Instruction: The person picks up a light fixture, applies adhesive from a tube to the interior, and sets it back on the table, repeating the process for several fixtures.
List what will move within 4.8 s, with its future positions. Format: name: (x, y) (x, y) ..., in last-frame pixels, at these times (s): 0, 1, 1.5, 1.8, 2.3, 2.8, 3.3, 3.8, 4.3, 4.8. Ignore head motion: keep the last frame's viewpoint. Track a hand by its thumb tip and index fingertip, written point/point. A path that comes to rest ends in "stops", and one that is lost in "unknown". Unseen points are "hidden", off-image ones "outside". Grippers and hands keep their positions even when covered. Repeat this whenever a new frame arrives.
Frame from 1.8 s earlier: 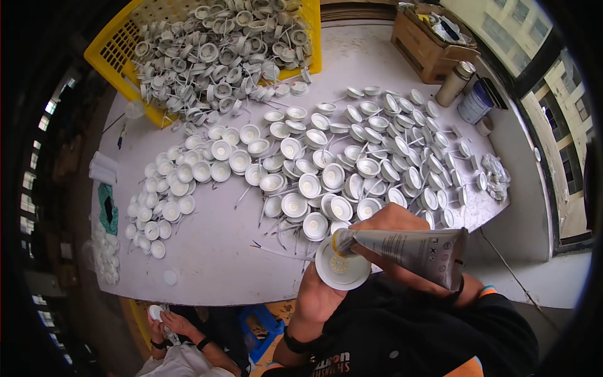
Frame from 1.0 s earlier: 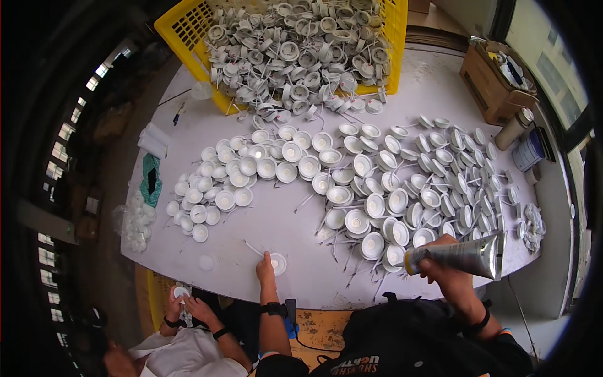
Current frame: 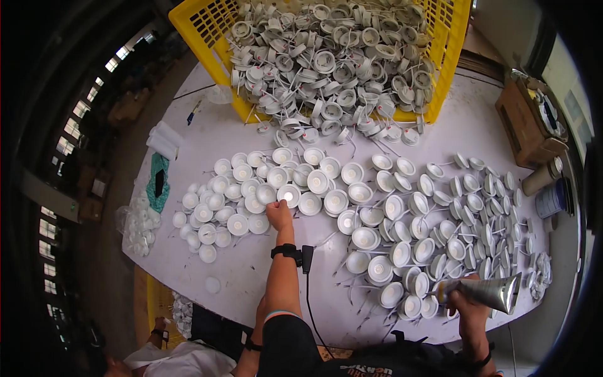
silver adhesive tube: (481, 292) (492, 356) (488, 364) (486, 366) (482, 367) (478, 375) (478, 353) (473, 338) (475, 315) (487, 323)
white round light fixture: (288, 196) (427, 352) (431, 362) (432, 366) (428, 363) (412, 350) (408, 346) (286, 286) (184, 312) (184, 312)
white round light fixture: hidden (286, 243) (286, 243) (286, 243) (286, 243) (286, 243) (286, 243) (286, 243) (284, 240) (324, 283)
left hand: (282, 199)/(277, 203) (405, 337)/(426, 317) (406, 354)/(429, 333) (409, 361)/(434, 337) (408, 360)/(432, 337) (398, 358)/(418, 329) (390, 347)/(414, 326) (282, 289)/(283, 289) (283, 238)/(271, 235) (325, 281)/(330, 270)
right hand: (451, 295)/(459, 284) (458, 359)/(467, 347) (456, 358)/(458, 352) (453, 361)/(456, 353) (450, 360)/(451, 351) outside/(455, 367) (446, 354)/(447, 347) (440, 343)/(446, 330) (443, 318)/(450, 305) (460, 327)/(463, 313)

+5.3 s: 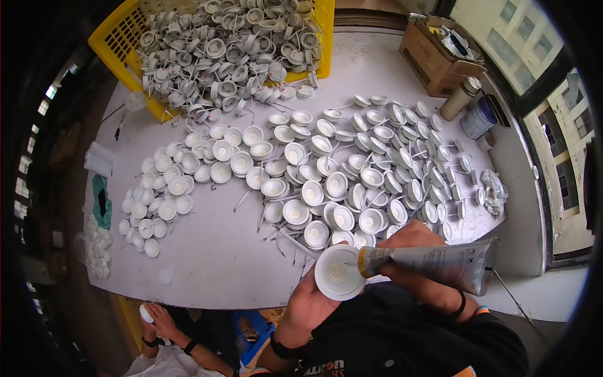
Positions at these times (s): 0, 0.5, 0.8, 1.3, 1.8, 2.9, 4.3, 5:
silver adhesive tube: (432, 263) (422, 271) (419, 276) (413, 287) (399, 285) (355, 219) (455, 252) (440, 262)
white round light fixture: (341, 272) (348, 281) (349, 282) (333, 277) (331, 271) (151, 317) stops
white round light fixture: (177, 186) (177, 186) (177, 186) (177, 186) (177, 186) (177, 186) (365, 266) (367, 272)
left hand: (310, 267)/(339, 247) (315, 278)/(342, 257) (315, 279)/(345, 255) (301, 275)/(327, 252) (298, 272)/(329, 251) (190, 218)/(192, 218) (330, 260)/(359, 244) (335, 269)/(360, 247)
right hand: (377, 283)/(373, 266) (370, 270)/(372, 264) (368, 279)/(364, 263) (382, 283)/(374, 257) (355, 278)/(345, 264) (319, 229)/(328, 219) (402, 264)/(402, 250) (390, 264)/(388, 249)

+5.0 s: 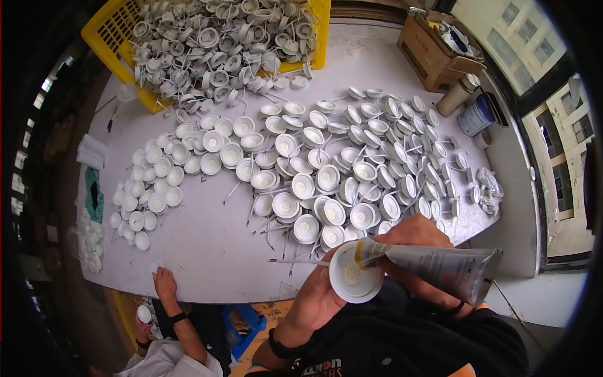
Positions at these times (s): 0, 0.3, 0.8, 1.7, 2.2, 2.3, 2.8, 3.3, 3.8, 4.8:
silver adhesive tube: (433, 266) (433, 272) (434, 286) (391, 240) (354, 202) (347, 193) (360, 195) (434, 244) (432, 262) (421, 278)
white round light fixture: (356, 272) (353, 273) (340, 269) (244, 262) (230, 256) stops
white round light fixture: (157, 203) (157, 203) (157, 203) (157, 203) (157, 203) (160, 204) (169, 217) (314, 260) (346, 273) (339, 274)
left hand: (322, 268)/(349, 246) (319, 268)/(346, 245) (304, 267)/(335, 245) (232, 250)/(242, 255) (159, 212)/(164, 218) (158, 206)/(162, 214) (170, 217)/(174, 208) (277, 252)/(315, 232) (309, 269)/(339, 247) (307, 269)/(336, 245)
right hand: (380, 266)/(378, 250) (385, 266)/(383, 244) (391, 299)/(383, 283) (348, 252)/(354, 236) (316, 211)/(329, 201) (310, 203)/(325, 195) (326, 201)/(336, 193) (380, 254)/(385, 233) (380, 263)/(377, 253) (380, 270)/(380, 245)

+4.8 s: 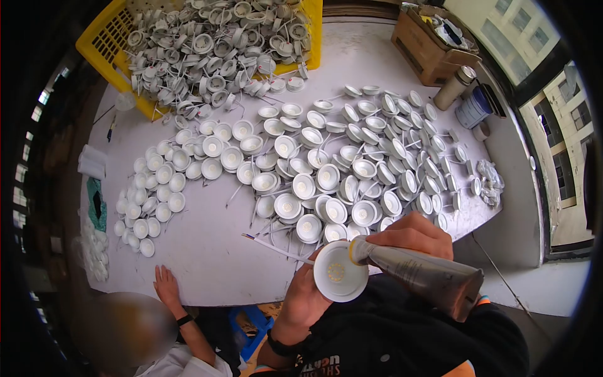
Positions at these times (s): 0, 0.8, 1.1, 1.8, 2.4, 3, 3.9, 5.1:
silver adhesive tube: (421, 272) (404, 239) (398, 232) (350, 211) (368, 196) (437, 246) (424, 269) (409, 270)
white round light fixture: (341, 271) (332, 263) (264, 257) (149, 316) stops
white round light fixture: (176, 202) (176, 202) (176, 202) (176, 202) (193, 210) (341, 265) hidden (349, 271)
left hand: (309, 268)/(337, 243) (300, 261)/(326, 238) (240, 253)/(258, 246) (177, 215)/(186, 218) (198, 212)/(205, 208) (305, 257)/(335, 235) unknown
right hand: (380, 266)/(378, 241) (358, 252)/(357, 237) (357, 243)/(360, 232) (316, 221)/(322, 213) (333, 206)/(339, 200) (382, 262)/(383, 244) (371, 272)/(370, 254) (360, 285)/(355, 271)

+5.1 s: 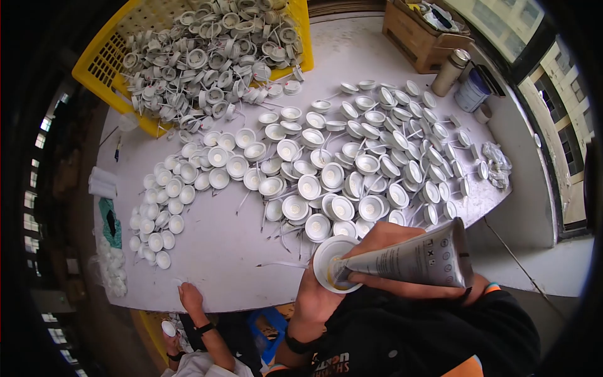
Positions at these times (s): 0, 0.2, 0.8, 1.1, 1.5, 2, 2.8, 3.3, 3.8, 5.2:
silver adhesive tube: (407, 261) (403, 248) (392, 223) (374, 206) (365, 183) (378, 191) (432, 249) (422, 258) (418, 264) (395, 230)
white round light fixture: (339, 265) (341, 264) (225, 270) (205, 272) stops
white round light fixture: (219, 178) (219, 178) (219, 178) (219, 178) (219, 178) (232, 204) (340, 269) (338, 272) (337, 275) (259, 259)
left hand: (304, 265)/(335, 243) (307, 264)/(335, 240) (229, 257)/(241, 259) (212, 246)/(203, 250) (220, 181)/(223, 187) (232, 205)/(238, 205) (311, 261)/(341, 237) unknown
right hand: (358, 279)/(353, 265) (354, 251)/(350, 246) (351, 239)/(355, 223) (334, 222)/(342, 207) (330, 197)/(338, 186) (340, 207)/(346, 194) (375, 267)/(372, 248) (369, 262)/(364, 251) (366, 270)/(360, 252) (350, 244)/(354, 231)

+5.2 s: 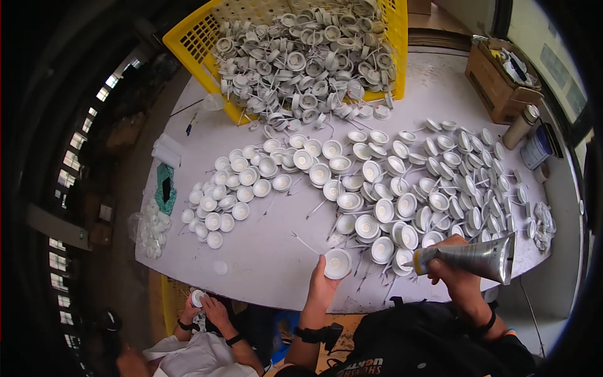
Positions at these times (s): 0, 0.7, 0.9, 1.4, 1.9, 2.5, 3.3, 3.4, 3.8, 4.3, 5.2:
silver adhesive tube: (467, 259) (452, 227) (455, 219) (471, 233) (502, 267) (493, 272) (483, 295) (486, 295) (479, 264) (469, 253) (459, 210)
white round light fixture: (336, 264) hidden hidden hidden (271, 301) stops
white round light fixture: (282, 183) (282, 183) (282, 183) (309, 212) (424, 276) (428, 282) (420, 275) (416, 276) (420, 274) (320, 263) hidden
left hand: (319, 256)/(340, 251) (279, 197)/(285, 203) (282, 181)/(287, 190) (308, 212)/(316, 207) (402, 263)/(428, 252) (401, 272)/(428, 261) (397, 270)/(419, 255) (390, 269)/(415, 255) (395, 268)/(421, 254) (310, 258)/(318, 258) (302, 162)/(296, 168)
right hand: (431, 264)/(435, 255) (419, 232)/(426, 223) (424, 223)/(431, 216) (438, 239)/(441, 229) (463, 270)/(468, 257) (456, 269)/(459, 258) (464, 291)/(463, 265) (461, 296)/(456, 277) (443, 262)/(445, 259) (437, 259)/(439, 249) (430, 214)/(435, 206)

